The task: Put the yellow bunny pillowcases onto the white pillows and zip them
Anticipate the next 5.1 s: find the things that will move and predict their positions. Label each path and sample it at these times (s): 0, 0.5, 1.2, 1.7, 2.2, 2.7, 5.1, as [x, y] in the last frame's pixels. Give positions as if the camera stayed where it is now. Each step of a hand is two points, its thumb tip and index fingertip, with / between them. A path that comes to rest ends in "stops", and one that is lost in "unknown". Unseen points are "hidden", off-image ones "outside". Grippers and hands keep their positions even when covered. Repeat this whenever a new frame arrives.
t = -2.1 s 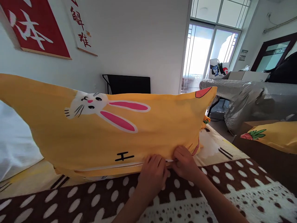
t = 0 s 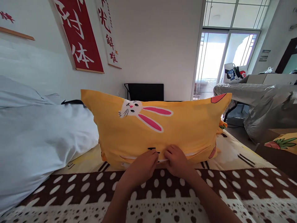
pillow in yellow bunny pillowcase: [155, 130] [156, 131] [155, 133] [156, 135] [150, 136] [159, 137] [138, 147]
left hand: [155, 159]/[155, 165] [157, 157]/[158, 162] [132, 161]/[135, 163] [123, 173]/[129, 173] [120, 167]/[126, 164] [116, 162]/[116, 166] unknown
right hand: [167, 160]/[165, 160] [162, 161]/[162, 163] [162, 164]/[161, 165] [134, 168]/[133, 167] [137, 164]/[136, 164] [137, 165]/[135, 168] [248, 75]/[245, 87]

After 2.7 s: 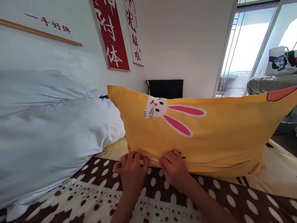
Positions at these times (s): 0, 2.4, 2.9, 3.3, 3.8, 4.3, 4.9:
pillow in yellow bunny pillowcase: [186, 136] [167, 146] [170, 143] [193, 169] [201, 172] [203, 181] [198, 182]
right hand: [163, 163]/[160, 166] outside outside [223, 175]/[208, 156] [266, 171]/[272, 176] [267, 148]/[264, 158] [262, 140]/[261, 144]

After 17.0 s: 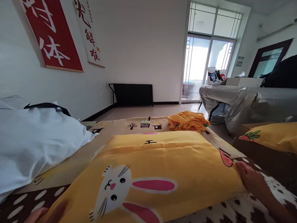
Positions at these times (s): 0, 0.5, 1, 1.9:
right hand: [237, 163]/[235, 165] [180, 183]/[169, 171] [204, 206]/[190, 181] [164, 145]/[160, 142]

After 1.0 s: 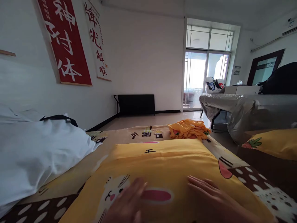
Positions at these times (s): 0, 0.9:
left hand: [133, 209]/[145, 184] [160, 152]/[160, 147]
right hand: [203, 218]/[188, 190] [164, 154]/[161, 151]

